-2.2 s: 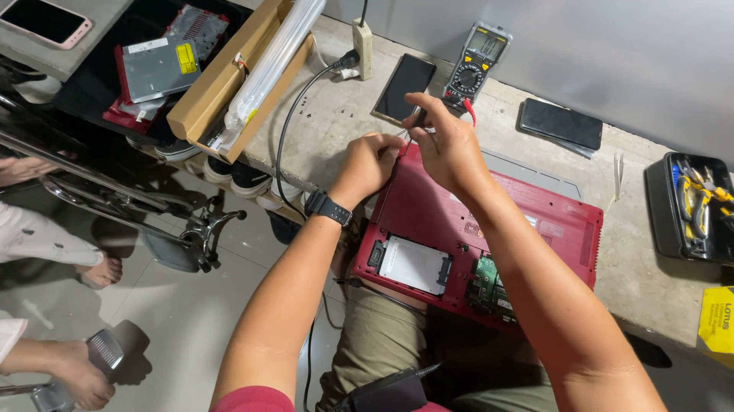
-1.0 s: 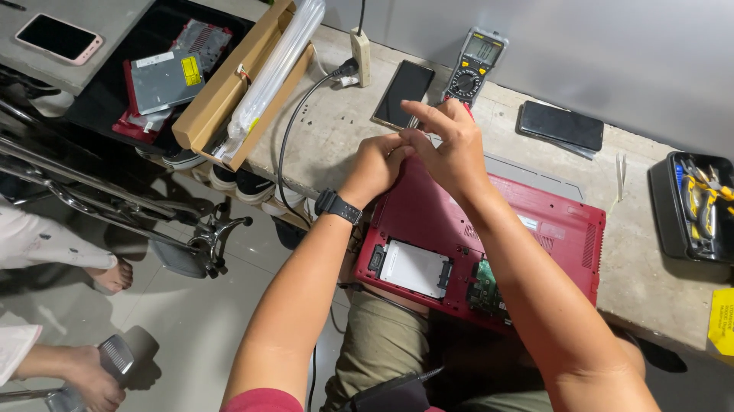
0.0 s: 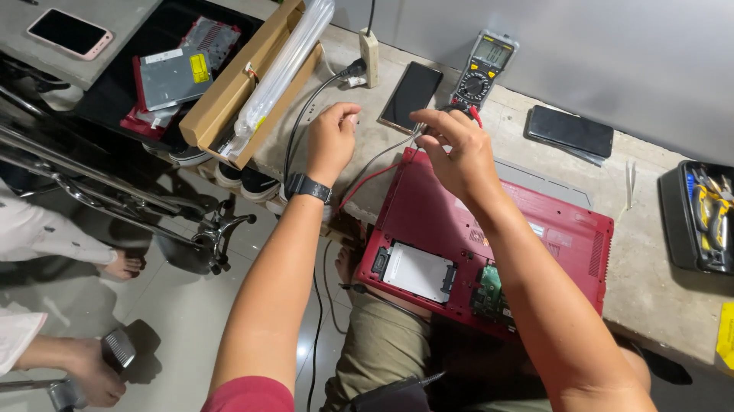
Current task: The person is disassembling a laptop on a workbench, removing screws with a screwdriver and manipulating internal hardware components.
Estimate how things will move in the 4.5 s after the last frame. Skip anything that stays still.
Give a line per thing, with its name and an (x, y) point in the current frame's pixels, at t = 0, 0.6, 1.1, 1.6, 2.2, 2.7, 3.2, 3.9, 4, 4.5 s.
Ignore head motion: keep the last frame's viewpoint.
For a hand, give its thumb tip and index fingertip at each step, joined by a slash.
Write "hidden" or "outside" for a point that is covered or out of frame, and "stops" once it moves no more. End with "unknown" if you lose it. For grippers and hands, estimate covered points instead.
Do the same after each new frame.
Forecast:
black precision screwdriver: (427, 134) (438, 130) (474, 150) (488, 156) (475, 173) (488, 182) (480, 194) (440, 254) (438, 254) (422, 260)
left hand: (349, 118)/(358, 109) (352, 121)/(352, 111) (346, 122)/(348, 114) (343, 118)/(346, 121) (337, 117)/(338, 112) (355, 132)/(359, 137) (365, 226)/(367, 216) (395, 278)/(398, 271) (395, 277)/(400, 270) (388, 282)/(391, 275)
right hand: (418, 136)/(413, 114) (432, 140)/(442, 97) (461, 157)/(496, 113) (475, 160)/(513, 120) (465, 181)/(492, 139) (482, 187)/(514, 148) (467, 199)/(507, 158) (432, 261)/(460, 217) (430, 262)/(455, 219) (416, 268)/(429, 227)

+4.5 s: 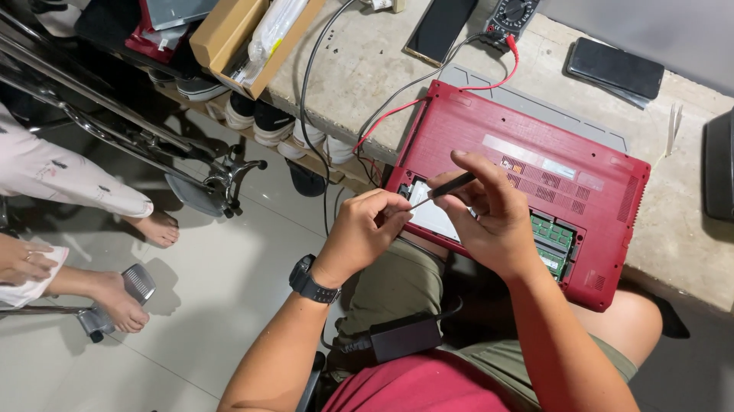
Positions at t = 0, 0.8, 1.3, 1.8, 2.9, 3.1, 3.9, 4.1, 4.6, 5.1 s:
black precision screwdriver: (445, 189) (412, 189) (399, 196) (390, 199) hidden hidden hidden hidden hidden hidden
tiny black screw: (408, 211) (392, 207) hidden hidden hidden hidden hidden hidden hidden hidden
left hand: (406, 215)/(409, 208) (385, 209)/(394, 199) (369, 216)/(386, 204) (367, 214)/(382, 202) (395, 210)/(388, 202) (392, 202)/(389, 202) (388, 204)/(386, 201) (381, 196)/(392, 199) (391, 203)/(385, 202) (388, 196)/(401, 210)
right hand: (437, 198)/(456, 152) (416, 191)/(416, 159) (396, 200)/(391, 175) (388, 202)/(380, 179) (387, 207)/(375, 185) (393, 196)/(369, 173) (380, 201)/(369, 172) (384, 198)/(372, 178) (389, 194)/(364, 170) (386, 199)/(377, 179)

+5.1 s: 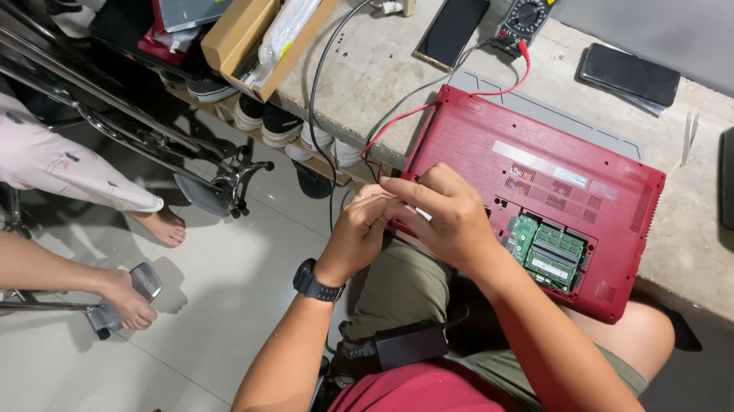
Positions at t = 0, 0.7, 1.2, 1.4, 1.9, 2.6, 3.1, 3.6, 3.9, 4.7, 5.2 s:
black precision screwdriver: hidden hidden hidden (416, 190) (455, 176) (459, 176) (483, 182) (519, 210) (552, 242) (651, 279) (732, 328)
tiny black screw: hidden hidden hidden hidden hidden hidden hidden hidden (470, 255) (559, 278) (623, 308)
left hand: (397, 200)/(410, 214) (391, 204)/(397, 217) (394, 206)/(408, 211) (374, 169)/(388, 163) (321, 60)/(332, 60) (331, 53)/(335, 64) (330, 61)/(327, 59) (430, 192)/(433, 187) (465, 251)/(467, 245) (551, 283)/(563, 277) (610, 305)/(631, 311)
right hand: (396, 203)/(387, 183) (394, 202)/(373, 179) (390, 205)/(379, 187) (407, 194)/(402, 166) (451, 179)/(458, 148) (459, 178)/(465, 148) (474, 182)/(491, 149) (516, 208)/(557, 167) (545, 244)/(586, 209) (646, 276)/(695, 251) (726, 331)/outside

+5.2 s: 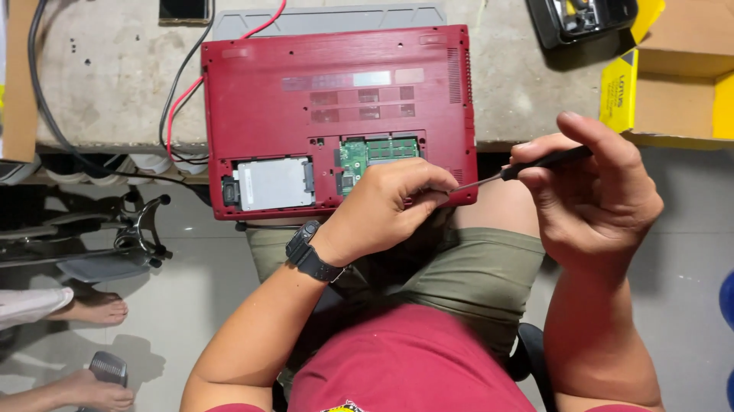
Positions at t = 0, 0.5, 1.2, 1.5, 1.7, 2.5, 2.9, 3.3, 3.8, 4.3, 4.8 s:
black precision screwdriver: (528, 166) (543, 169) (507, 116) (500, 105) (505, 106) (504, 126) (489, 128) (485, 130) (491, 131) hidden hidden
tiny black screw: (450, 191) (468, 191) (457, 147) (453, 136) hidden hidden hidden hidden hidden hidden hidden
left hand: (440, 193)/(455, 191) (449, 193)/(471, 191) (451, 149)/(466, 142) (450, 139)/(455, 133) (456, 138)/(455, 137) (458, 157)/(468, 150) (448, 150)/(471, 141) (474, 147)/(485, 144) (478, 150)/(478, 150) (468, 144)/(474, 156) (465, 143)/(468, 155)
right hand: (526, 171)/(570, 122) (538, 174)/(584, 125) (507, 126)/(530, 76) (499, 115)/(514, 75) (510, 118)/(522, 81) (507, 134)/(520, 98) (494, 135)/(487, 112) (488, 132)/(483, 102) (490, 125)/(478, 92) (483, 130)/(486, 99) (480, 132)/(486, 107)

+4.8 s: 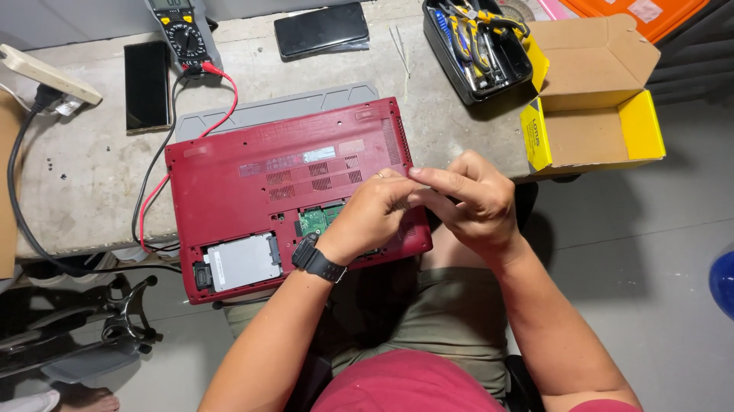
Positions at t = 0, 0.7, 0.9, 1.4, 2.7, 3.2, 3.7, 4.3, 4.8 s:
black precision screwdriver: hidden (425, 189) hidden hidden (323, 178) (326, 174) (383, 159) (485, 180) (476, 186)
left hand: (416, 197)/(421, 207) (415, 203)/(419, 205) (418, 200)/(423, 205) (415, 201)/(422, 207) (114, 162)/(116, 153) (123, 152)/(134, 144) (321, 185)/(315, 195) (402, 201)/(402, 203) (412, 215)/(412, 210)
right hand: (420, 191)/(419, 171) (421, 188)/(410, 155) (421, 193)/(421, 169) (420, 190)/(412, 168) (324, 184)/(318, 145) (328, 180)/(323, 142) (399, 144)/(401, 117) (484, 175)/(506, 142) (475, 183)/(494, 148)

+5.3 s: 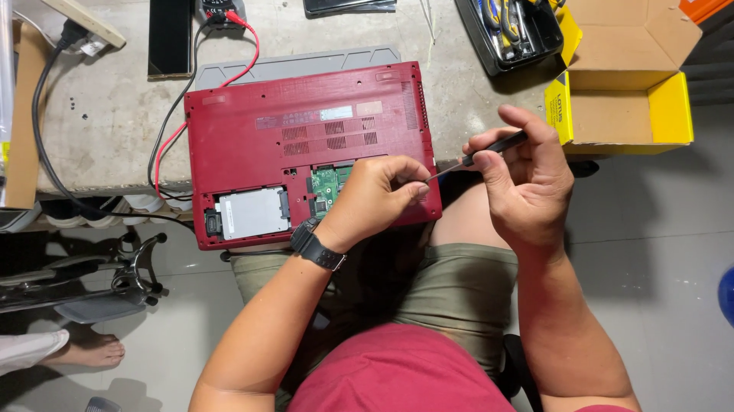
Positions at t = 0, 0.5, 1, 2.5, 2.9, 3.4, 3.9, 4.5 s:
black precision screwdriver: (483, 153) (475, 174) (474, 193) (456, 204) (452, 204) (457, 202) (448, 202) (443, 206)
tiny black screw: (428, 180) (439, 192) (441, 210) hidden hidden hidden hidden hidden
left hand: (423, 187)/(428, 182) (433, 198)/(438, 193) (420, 213)/(438, 213) (439, 214)/(434, 210) (441, 214)/(433, 211) (434, 219)/(435, 207) stops
right hand: (481, 151)/(504, 113) (469, 177)/(486, 143) (469, 191)/(480, 163) (452, 204)/(449, 177) (451, 201)/(444, 173) (452, 203)/(449, 176) (440, 205)/(438, 179) (443, 201)/(440, 180)

